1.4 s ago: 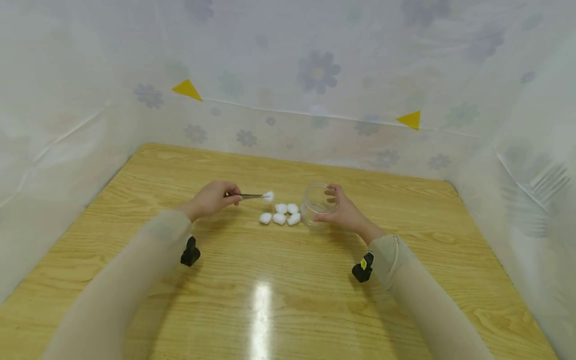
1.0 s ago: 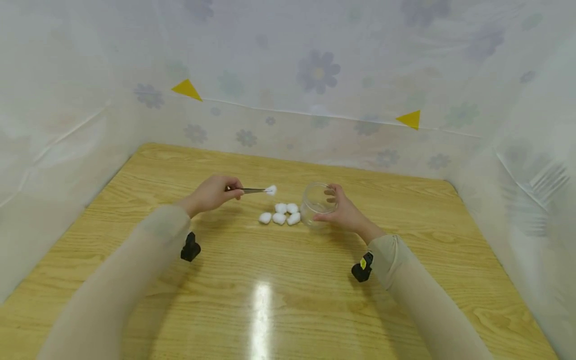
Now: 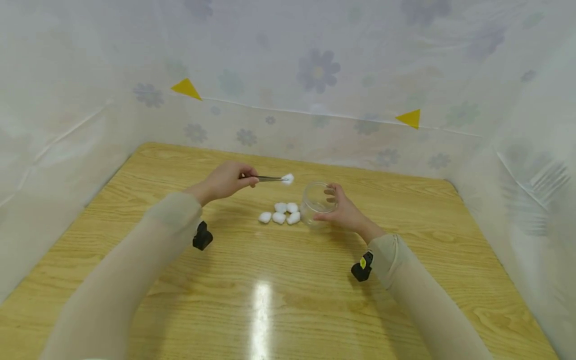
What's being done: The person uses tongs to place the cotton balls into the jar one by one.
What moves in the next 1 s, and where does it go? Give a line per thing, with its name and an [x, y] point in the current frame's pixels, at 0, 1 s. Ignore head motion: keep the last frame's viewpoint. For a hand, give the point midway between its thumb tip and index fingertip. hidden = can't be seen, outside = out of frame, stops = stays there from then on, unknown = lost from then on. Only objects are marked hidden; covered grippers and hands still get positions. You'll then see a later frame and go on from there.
metal tweezers: [265, 178] [288, 175]
white cotton ball: [288, 179] [312, 178]
left hand: [261, 182] [284, 180]

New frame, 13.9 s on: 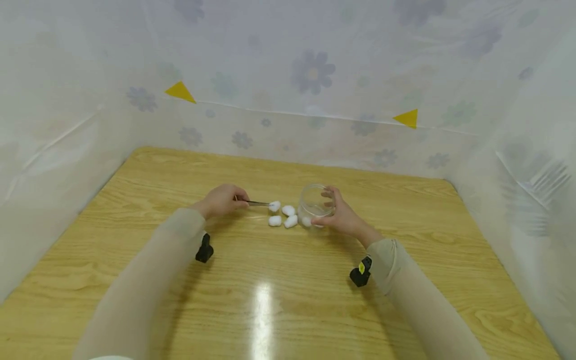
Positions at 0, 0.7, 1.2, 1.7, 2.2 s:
metal tweezers: [254, 202] [254, 194] [258, 189] [263, 186] [271, 183]
white cotton ball: [275, 206] [275, 197] [280, 192] [285, 189] [293, 186]
left hand: [251, 205] [251, 197] [254, 192] [260, 188] [267, 184]

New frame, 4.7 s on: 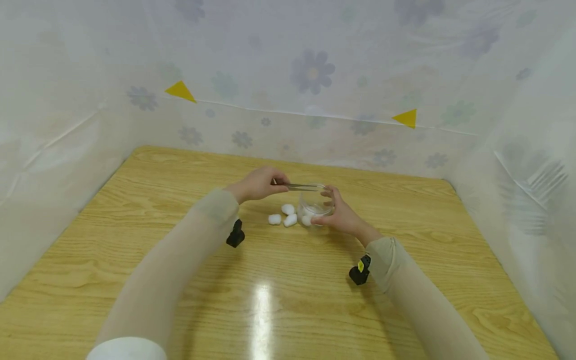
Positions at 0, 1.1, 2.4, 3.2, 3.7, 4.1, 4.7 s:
metal tweezers: [297, 186] [269, 197] [255, 215] [253, 210] [254, 204] [252, 197] [259, 190]
white cotton ball: [275, 219] [275, 219] [274, 220] [273, 210] [274, 204] [274, 197] [281, 189]
left hand: [292, 189] [266, 199] [252, 218] [249, 212] [250, 206] [249, 200] [254, 193]

